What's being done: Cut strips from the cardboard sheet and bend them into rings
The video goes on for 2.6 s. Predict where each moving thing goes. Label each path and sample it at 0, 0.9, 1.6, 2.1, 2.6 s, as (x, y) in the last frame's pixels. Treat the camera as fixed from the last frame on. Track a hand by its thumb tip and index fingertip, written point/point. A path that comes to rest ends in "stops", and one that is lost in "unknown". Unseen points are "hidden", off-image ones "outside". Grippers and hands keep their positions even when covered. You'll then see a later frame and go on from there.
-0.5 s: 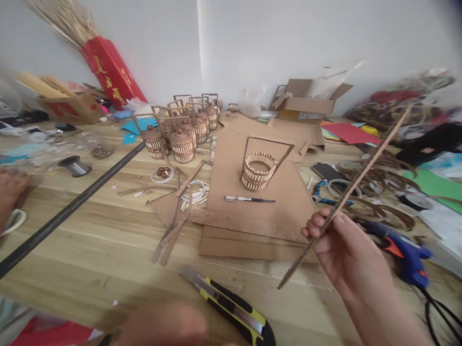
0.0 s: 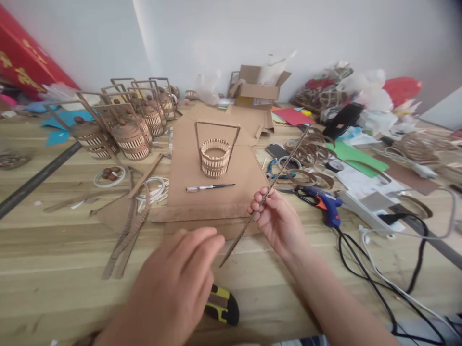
yellow and black utility knife: (215, 302) (215, 302) (215, 302) (208, 281) (216, 224)
long thin cardboard strip: (266, 196) (144, 137) (182, 177) (177, 180) hidden
right hand: (263, 197)/(263, 194) (217, 194)/(207, 189) (214, 202)/(209, 203) (225, 291)/(219, 282) (221, 234)/(216, 216)

